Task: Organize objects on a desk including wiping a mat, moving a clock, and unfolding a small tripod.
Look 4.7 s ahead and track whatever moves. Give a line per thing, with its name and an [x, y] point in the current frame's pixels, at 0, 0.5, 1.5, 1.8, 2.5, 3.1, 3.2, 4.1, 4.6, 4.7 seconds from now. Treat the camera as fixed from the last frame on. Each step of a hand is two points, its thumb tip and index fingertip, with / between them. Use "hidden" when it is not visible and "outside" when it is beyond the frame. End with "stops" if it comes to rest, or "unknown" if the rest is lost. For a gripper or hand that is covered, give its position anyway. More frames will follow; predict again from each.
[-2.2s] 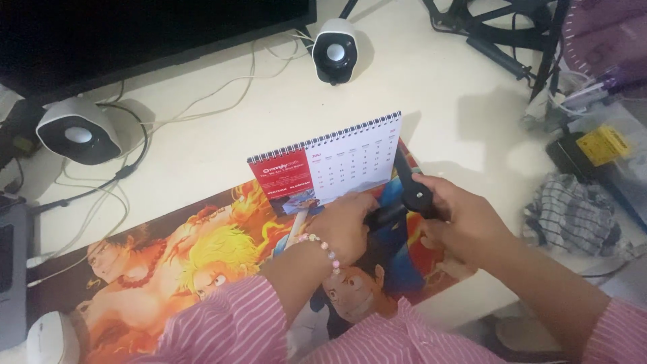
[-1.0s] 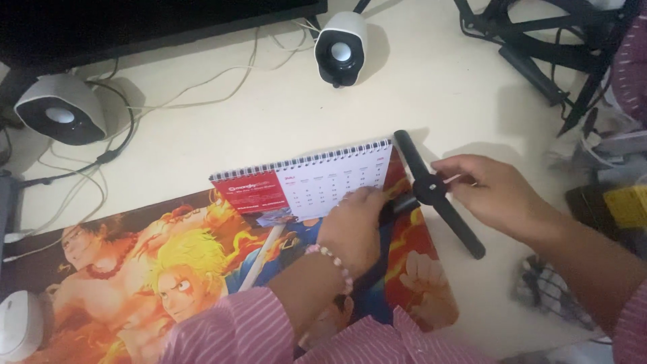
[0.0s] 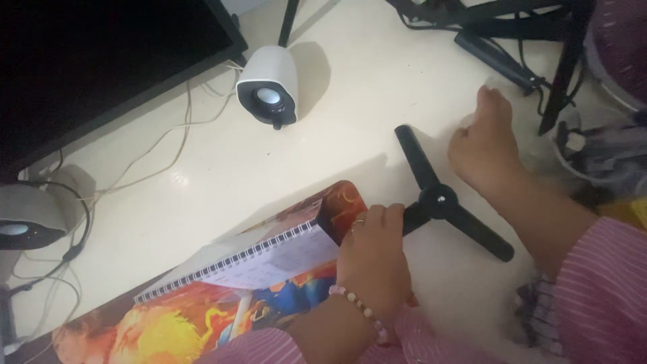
black mini tripod base: [439, 201] [441, 190] [427, 213] [407, 257] stops
black tripod extension rod: [495, 60] [495, 60] [426, 104] [415, 138] [307, 340] outside outside outside outside outside
left hand: [399, 258]/[395, 217] [393, 236]/[399, 196] [394, 269]/[388, 217] [380, 286]/[370, 240] outside/[226, 352] outside outside outside outside outside
right hand: [467, 130]/[491, 89] [474, 115]/[512, 71] [443, 135]/[451, 122] [446, 178]/[446, 149] outside/[340, 330] outside outside outside outside outside

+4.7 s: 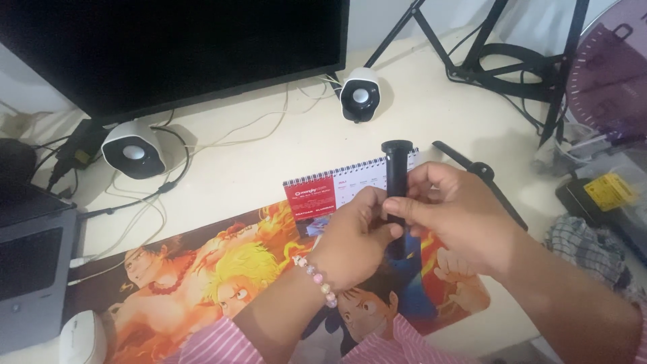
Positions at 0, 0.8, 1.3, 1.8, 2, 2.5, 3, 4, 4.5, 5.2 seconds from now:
black tripod extension rod: [397, 199] [401, 198] [428, 184] [497, 183] [525, 202] [583, 163] [538, 146] [519, 137] [517, 138] [529, 133]
left hand: [400, 229]/[401, 211] [399, 244]/[397, 228] [405, 231]/[404, 207] [448, 223]/[459, 201] [460, 212]/[463, 187] [472, 201]/[464, 169] [477, 183]/[473, 163] stops
right hand: [390, 200]/[398, 197] [400, 200]/[397, 193] [425, 198]/[410, 178] [493, 200]/[480, 175] [528, 211]/[521, 191] [585, 168]/[593, 151] [534, 149]/[545, 134] [512, 142]/[528, 116] [513, 137]/[531, 113] [530, 129]/[527, 104]

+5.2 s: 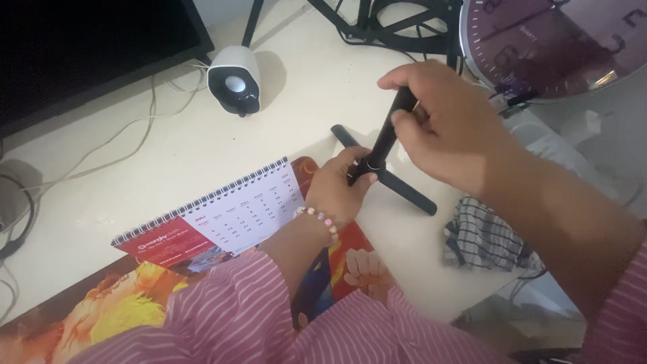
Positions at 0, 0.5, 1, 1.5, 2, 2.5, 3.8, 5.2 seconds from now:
black mini tripod base: [369, 166] [369, 165] [370, 165] [371, 165] [372, 161] [382, 102] [102, 176] [109, 145]
black tripod extension rod: [393, 123] [396, 128] [443, 127] [445, 145] [447, 141] [484, 101] [307, 186] [254, 171]
left hand: [374, 175]/[367, 153] [373, 176]/[365, 152] [373, 178]/[370, 155] [376, 170]/[365, 154] [379, 168]/[365, 179] [400, 123]/[361, 126] [117, 217]/outside [107, 174]/[58, 186]
right hand: [394, 118]/[386, 85] [384, 128]/[392, 98] [470, 96]/[480, 89] [477, 121]/[481, 119] [480, 113]/[486, 110] [562, 94]/[549, 93] [314, 232]/[324, 194] [303, 207]/[274, 173]

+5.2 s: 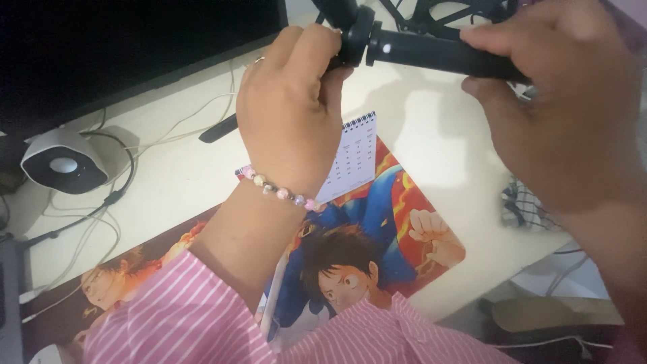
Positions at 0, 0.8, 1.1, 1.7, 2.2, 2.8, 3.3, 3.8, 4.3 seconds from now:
black mini tripod base: [354, 37] [333, 45] [330, 55] [323, 52] [321, 70] [324, 72] [320, 70] [321, 59] [311, 50]
black tripod extension rod: [450, 57] [433, 79] [425, 79] [412, 89] [411, 100] [409, 119] [401, 111] [403, 105] [403, 89]
left hand: [341, 61]/[333, 55] [326, 71]/[309, 60] [322, 77]/[307, 59] [313, 74]/[298, 59] [311, 94]/[299, 80] [309, 94]/[295, 80] [309, 93]/[296, 78] [312, 83]/[292, 75] [306, 79]/[284, 62]
right hand: [477, 86]/[479, 48] [446, 107]/[457, 69] [447, 92]/[448, 68] [416, 122]/[435, 82] [420, 114]/[433, 100] [422, 117]/[426, 153] [418, 114]/[418, 138] [418, 109]/[417, 134] [428, 99]/[425, 91]

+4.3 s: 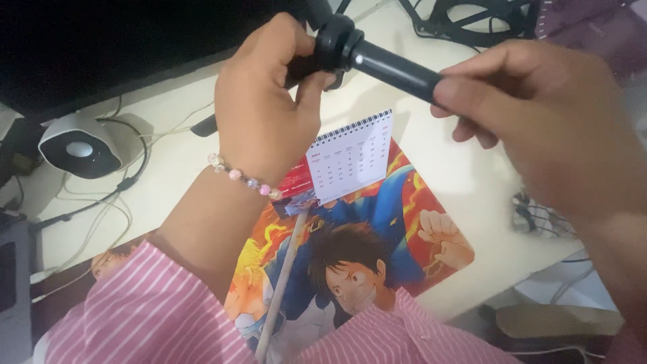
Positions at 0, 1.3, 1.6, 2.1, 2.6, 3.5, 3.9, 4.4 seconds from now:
black mini tripod base: [333, 42] [351, 26] [361, 33] [371, 45] [372, 61] [389, 62] [390, 44] [386, 56]
black tripod extension rod: [423, 83] [503, 34] [518, 34] [548, 31] [486, 31] [505, 41] [495, 76] [505, 35]
left hand: [326, 72]/[305, 53] [356, 63]/[330, 54] [365, 72]/[340, 57] [372, 82]/[347, 71] [378, 93]/[354, 81] [389, 97]/[366, 87] [390, 77]/[366, 64] [387, 85]/[361, 75]
right hand: [449, 93]/[445, 86] [507, 70]/[476, 77] [511, 69]/[483, 71] [528, 57]/[507, 54] [532, 46]/[516, 40] [507, 36]/[512, 9] [517, 40]/[511, 17] [469, 59]/[462, 66]

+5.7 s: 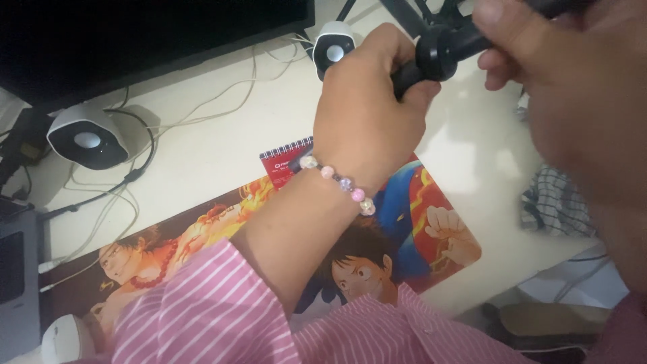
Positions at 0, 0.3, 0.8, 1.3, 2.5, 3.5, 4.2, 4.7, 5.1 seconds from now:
black mini tripod base: [433, 55] [425, 55] [424, 57] [421, 64] [419, 74] [433, 83] [435, 83] [467, 44] [464, 70]
black tripod extension rod: [521, 17] [507, 17] [509, 12] [507, 13] [489, 20] [495, 21] [518, 21] outside [501, 25]
left hand: [431, 83]/[409, 62] [426, 83]/[404, 64] [425, 86]/[404, 72] [421, 92]/[401, 81] [424, 100]/[400, 95] [440, 113]/[414, 104] [441, 109]/[417, 106] [469, 78]/[440, 73] [466, 90]/[441, 94]
right hand: [491, 12]/[492, 4] [514, 22]/[499, 2] [516, 24]/outside [499, 32]/[489, 2] [453, 32]/[468, 21] [456, 66]/[466, 22] [439, 74]/[472, 43] [505, 23]/[497, 14] [535, 3]/[525, 17]

